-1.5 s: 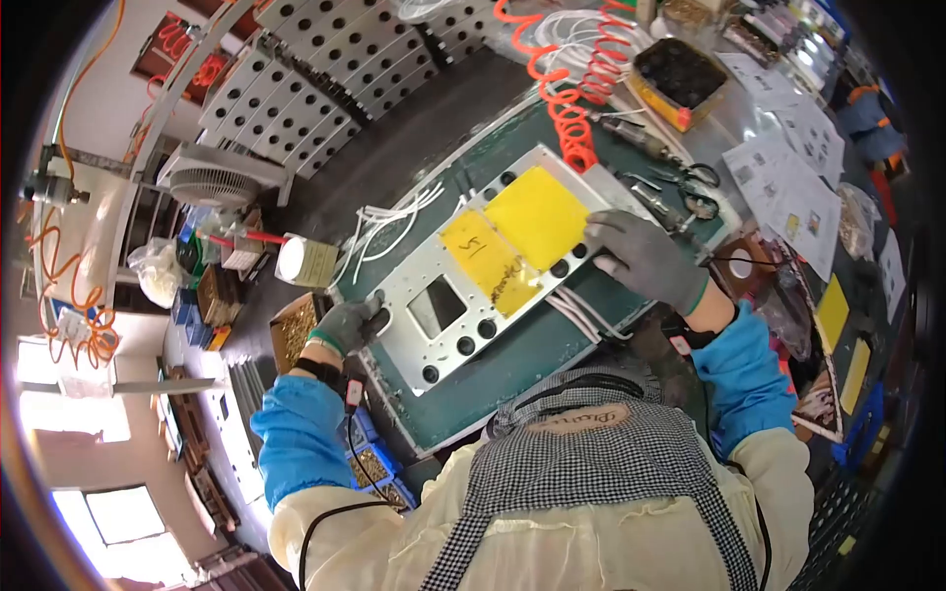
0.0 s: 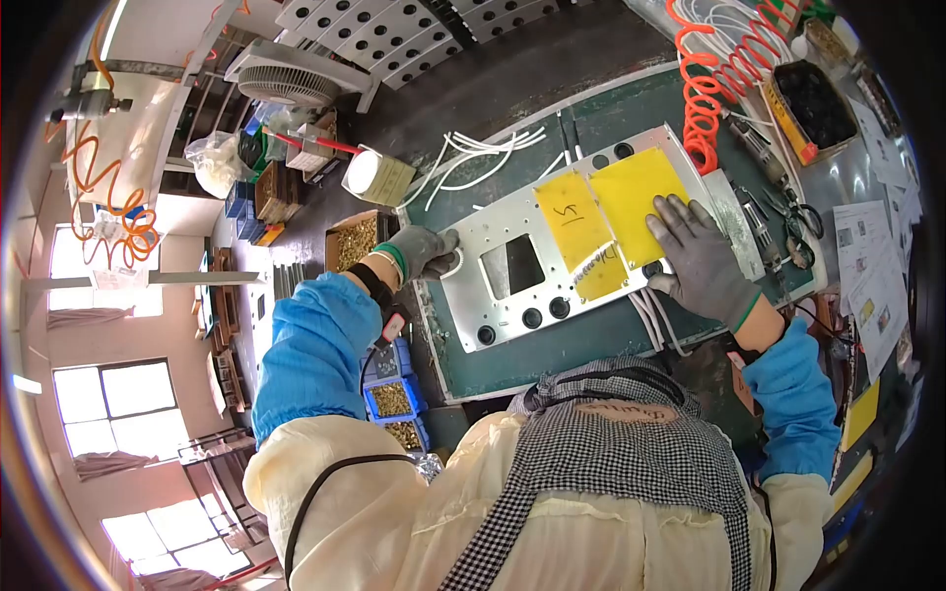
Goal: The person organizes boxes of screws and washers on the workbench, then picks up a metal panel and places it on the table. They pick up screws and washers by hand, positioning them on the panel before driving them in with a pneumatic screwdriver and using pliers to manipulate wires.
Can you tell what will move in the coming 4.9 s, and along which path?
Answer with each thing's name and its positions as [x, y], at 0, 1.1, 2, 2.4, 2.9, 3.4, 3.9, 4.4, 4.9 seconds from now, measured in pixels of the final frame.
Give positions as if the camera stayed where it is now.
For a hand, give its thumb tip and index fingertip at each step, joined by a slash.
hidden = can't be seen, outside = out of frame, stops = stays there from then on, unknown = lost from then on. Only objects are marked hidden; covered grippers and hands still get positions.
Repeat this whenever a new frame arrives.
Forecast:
left hand: [458, 234]/[447, 251] [434, 307]/[454, 302] [465, 330]/[468, 354] [467, 338]/[478, 340] [475, 335]/[476, 356] [424, 442]/[421, 430] [477, 528]/[455, 533] [502, 552]/[463, 537] [503, 557]/[466, 539]
right hand: [658, 282]/[658, 217] [701, 305]/[707, 255] [658, 295]/[662, 234] [652, 289]/[661, 234] [675, 283]/[652, 229] [672, 282]/[643, 241] [615, 447]/[601, 438] [541, 461]/[531, 451] [495, 424]/[484, 416]

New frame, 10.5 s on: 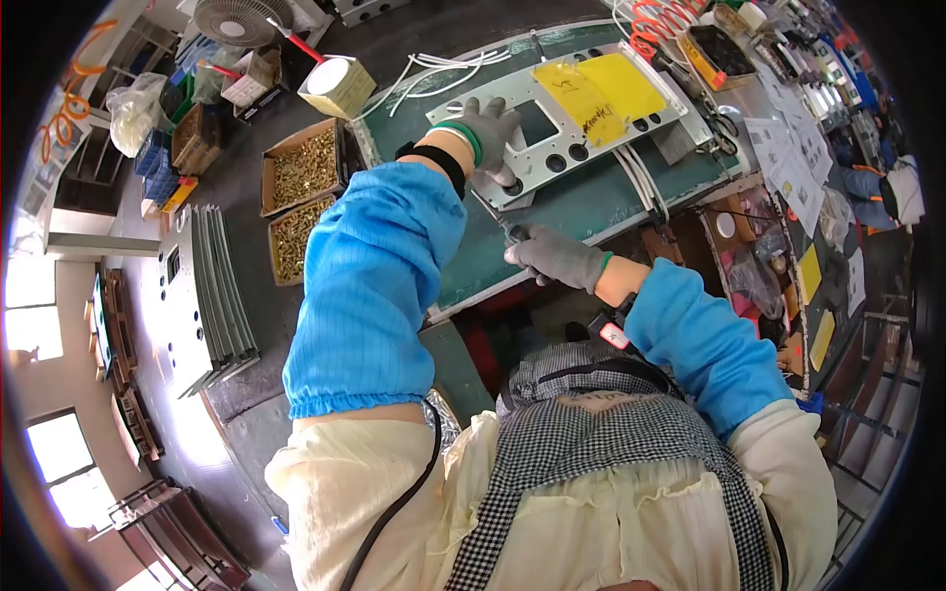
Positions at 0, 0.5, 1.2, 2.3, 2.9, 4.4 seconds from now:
slim metal hand tool with dark green handle: [506, 225] [506, 220] [504, 217] [499, 321] [481, 485] hidden
left hand: [501, 181]/[516, 115] [500, 182]/[517, 115] [503, 181]/[517, 116] [522, 326]/[516, 301] [480, 507]/[477, 501] [485, 187]/[475, 200]
right hand: [508, 254]/[517, 257] [511, 250]/[519, 254] [509, 251]/[522, 253] [544, 357]/[509, 283] [613, 305]/[595, 284] [734, 215]/[728, 210]

